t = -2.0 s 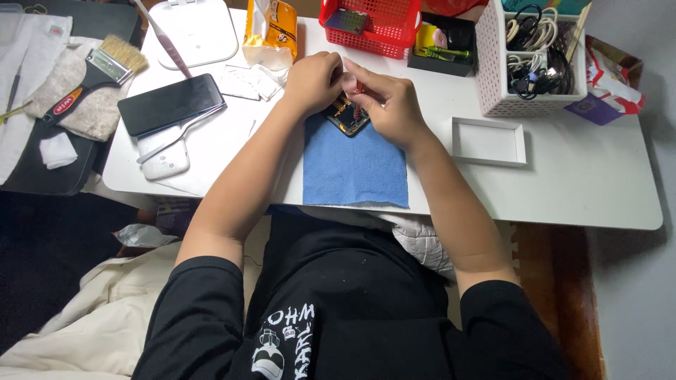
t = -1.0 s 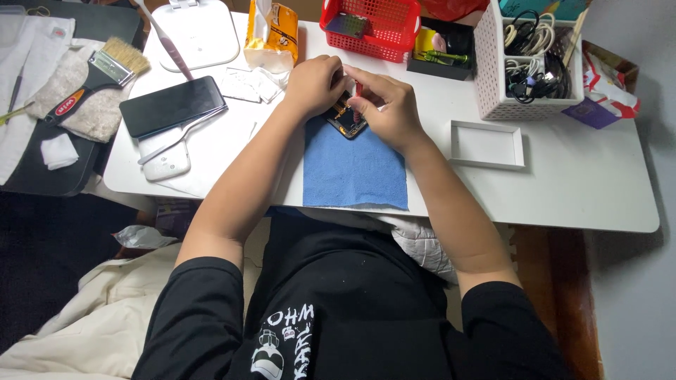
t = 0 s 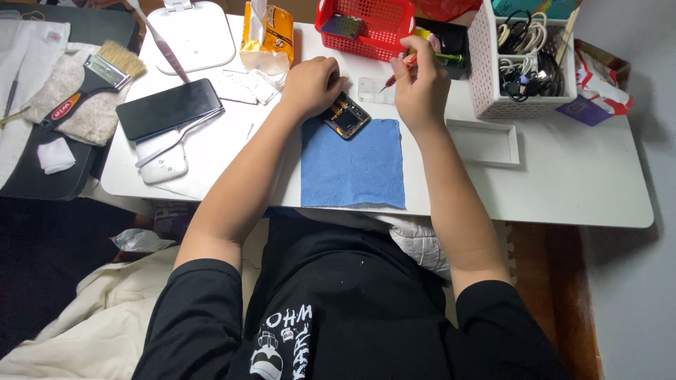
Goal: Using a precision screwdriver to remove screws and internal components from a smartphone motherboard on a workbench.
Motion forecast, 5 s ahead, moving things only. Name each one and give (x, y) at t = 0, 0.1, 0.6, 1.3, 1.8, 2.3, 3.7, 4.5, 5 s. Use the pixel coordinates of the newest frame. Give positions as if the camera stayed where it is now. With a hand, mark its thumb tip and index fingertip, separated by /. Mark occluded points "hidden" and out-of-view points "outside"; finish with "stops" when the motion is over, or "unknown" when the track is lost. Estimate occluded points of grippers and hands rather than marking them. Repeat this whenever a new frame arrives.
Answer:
red precision screwdriver: (399, 72) (400, 71) (383, 80) (382, 80) (383, 80) (386, 87) (383, 87) (384, 88) (380, 91)
right hand: (394, 58)/(401, 45) (394, 59)/(402, 48) (376, 71)/(385, 58) (373, 74)/(383, 60) (381, 67)/(389, 55) (385, 72)/(385, 62) (381, 72)/(381, 62) (380, 72)/(380, 62) (375, 76)/(372, 66)

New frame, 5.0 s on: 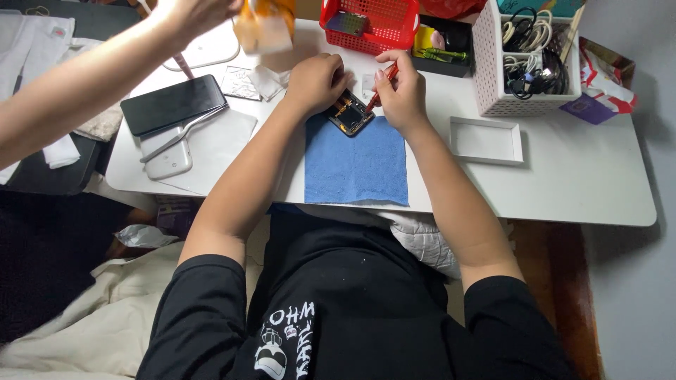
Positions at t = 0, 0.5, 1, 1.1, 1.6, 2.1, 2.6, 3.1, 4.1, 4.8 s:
red precision screwdriver: (383, 88) (386, 86) (388, 83) (388, 83) (390, 85) (393, 84) (396, 80) (398, 76) (407, 59) (403, 62)
left hand: (349, 76)/(335, 78) (351, 80)/(336, 79) (350, 80)/(336, 79) (350, 80)/(336, 78) (349, 79)/(336, 78) (355, 84)/(352, 86) (362, 108)/(365, 101) (372, 109)/(369, 109) (360, 54)/(367, 58) (364, 58)/(371, 66)
right hand: (379, 72)/(377, 62) (383, 69)/(383, 58) (388, 66)/(388, 56) (389, 66)/(388, 56) (388, 66)/(387, 56) (393, 62)/(394, 52) (398, 57)/(398, 51) (401, 56)/(401, 49) (409, 50)/(415, 50) (404, 55)/(409, 55)

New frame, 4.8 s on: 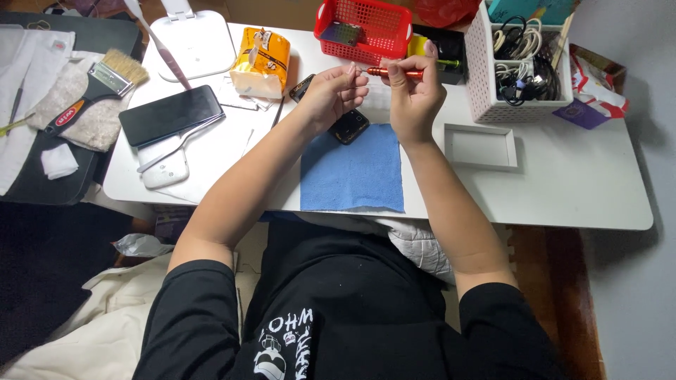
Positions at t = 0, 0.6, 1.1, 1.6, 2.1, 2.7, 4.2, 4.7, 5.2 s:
red precision screwdriver: (393, 73) (388, 74) (379, 83) (403, 75) (381, 91) (379, 91) (376, 91) stops
left hand: (356, 69)/(364, 76) (356, 69)/(361, 76) (352, 68)/(357, 79) (338, 60)/(334, 76) (337, 83)/(336, 84) stops
right hand: (394, 66)/(398, 66) (387, 69)/(393, 70) (370, 82)/(371, 75) (409, 61)/(413, 43) (377, 73)/(377, 65) (374, 76)/(373, 69) (369, 79)/(370, 71) (367, 84)/(362, 56) (366, 89)/(364, 46)

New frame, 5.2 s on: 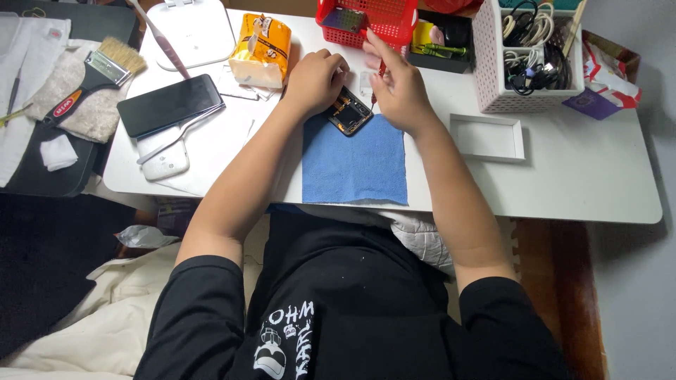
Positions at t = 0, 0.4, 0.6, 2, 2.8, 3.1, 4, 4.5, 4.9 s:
right hand: (370, 77)/(369, 33) (369, 76)/(377, 33) (364, 78)/(370, 38) (366, 77)/(365, 40) (373, 80)/(365, 37) (375, 67)/(388, 38) (371, 67)/(381, 58) (376, 62)/(384, 56) (361, 73)/(369, 63)

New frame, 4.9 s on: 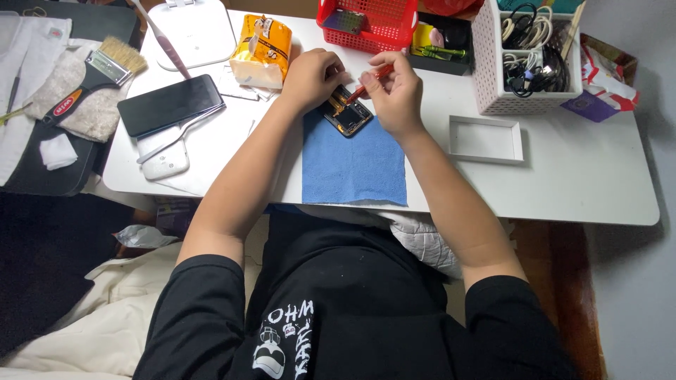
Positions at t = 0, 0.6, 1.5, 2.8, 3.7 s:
left hand: (349, 75)/(338, 74) (345, 74)/(342, 73) (345, 79)/(344, 72) (328, 121)/(344, 86) (345, 104)/(343, 78)

